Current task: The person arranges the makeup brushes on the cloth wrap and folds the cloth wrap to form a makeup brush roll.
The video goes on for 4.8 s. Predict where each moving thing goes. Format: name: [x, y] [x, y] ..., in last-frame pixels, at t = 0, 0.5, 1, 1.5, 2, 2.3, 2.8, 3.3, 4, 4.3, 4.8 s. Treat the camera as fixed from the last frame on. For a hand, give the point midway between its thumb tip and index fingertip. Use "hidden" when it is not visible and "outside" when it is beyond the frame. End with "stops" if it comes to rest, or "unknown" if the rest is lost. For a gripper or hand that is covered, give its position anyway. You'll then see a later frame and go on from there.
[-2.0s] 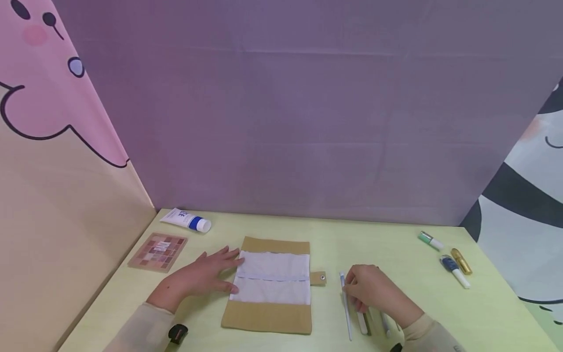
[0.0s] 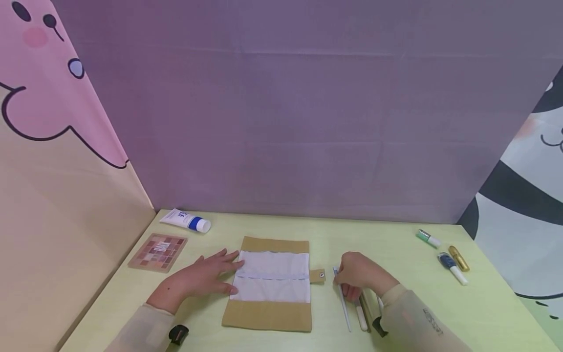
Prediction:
thin light blue makeup brush: [343, 300] [342, 297] [342, 285] [336, 266] [318, 253] [306, 246] [280, 242] [260, 241] [249, 247] [247, 256] [245, 263]
right hand: [329, 281] [328, 278] [326, 263] [324, 246] [308, 235] [297, 230] [273, 226] [256, 227] [246, 232] [244, 238] [243, 243]

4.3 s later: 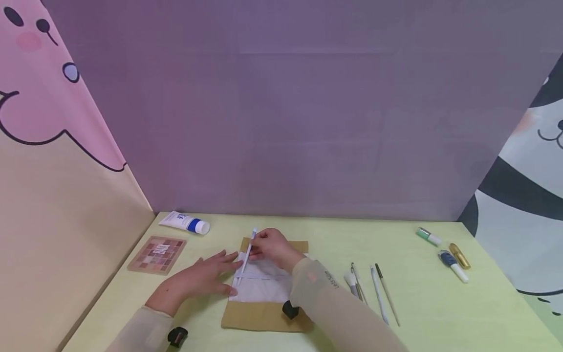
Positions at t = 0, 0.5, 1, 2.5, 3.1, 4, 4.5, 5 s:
thin light blue makeup brush: [246, 257] [245, 264] [245, 265] [241, 273] stops
right hand: [243, 239] [242, 244] [241, 247] [236, 254] [235, 262] [243, 252] [277, 233] [314, 231]

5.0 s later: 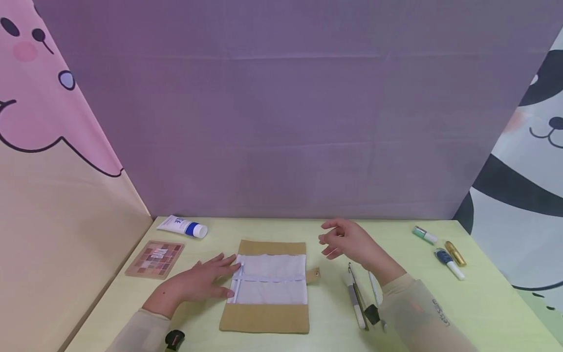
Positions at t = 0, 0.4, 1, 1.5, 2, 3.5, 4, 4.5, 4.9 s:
thick white and silver makeup brush: [355, 301] [355, 301] [356, 302] [353, 301] [347, 300] [338, 291] [333, 279] [320, 262] [307, 249]
right hand: [311, 232] [332, 252] [341, 280] [338, 281] [335, 285] [323, 268] [322, 259] [313, 243] [303, 232]

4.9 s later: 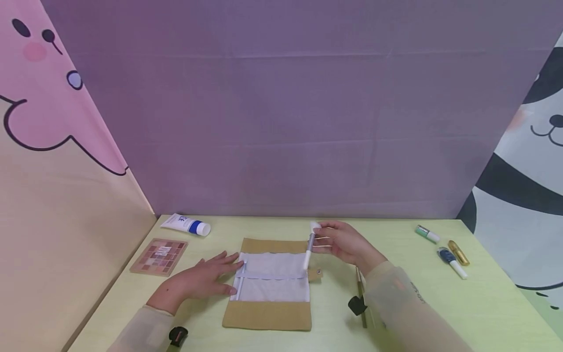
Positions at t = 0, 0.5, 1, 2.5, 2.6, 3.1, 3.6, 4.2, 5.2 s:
thick white and silver makeup brush: [310, 245] [290, 240] [273, 244] [257, 259] [256, 261] [254, 270] [253, 272] [252, 277] [254, 282]
right hand: [305, 230] [285, 224] [268, 227] [252, 241] [251, 243] [249, 249] [249, 253] [248, 259] [246, 269]

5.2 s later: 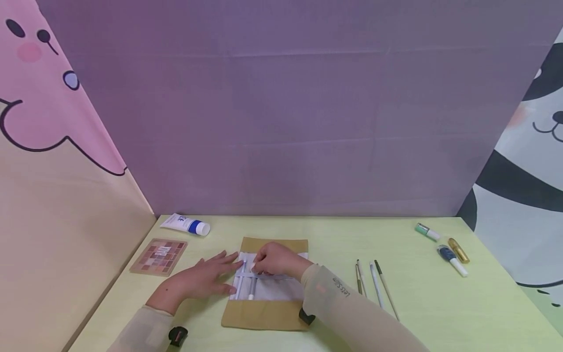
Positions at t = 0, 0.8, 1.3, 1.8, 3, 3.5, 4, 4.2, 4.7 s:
gold makeup brush: [359, 281] [359, 281] [359, 281] [359, 281] [359, 281] [363, 299] [361, 301] [361, 303] [360, 295]
right hand: [246, 269] [257, 250] [288, 235] [326, 234] [346, 264] [341, 269] [340, 277] [340, 277] [340, 269]

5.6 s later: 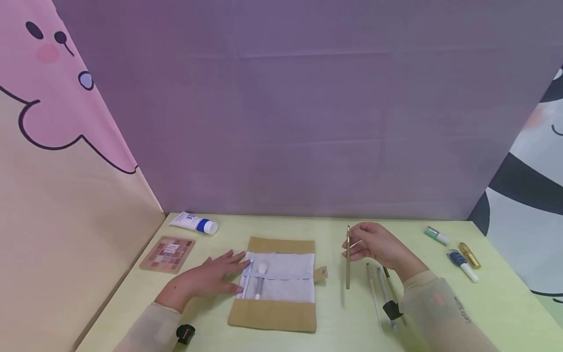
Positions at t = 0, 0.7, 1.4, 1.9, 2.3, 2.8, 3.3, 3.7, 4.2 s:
gold makeup brush: [348, 257] [318, 238] [294, 236] [284, 240] [279, 247] [276, 259] [275, 268] [275, 270] [274, 273]
right hand: [337, 235] [311, 217] [289, 215] [281, 220] [276, 227] [271, 236] [270, 244] stops

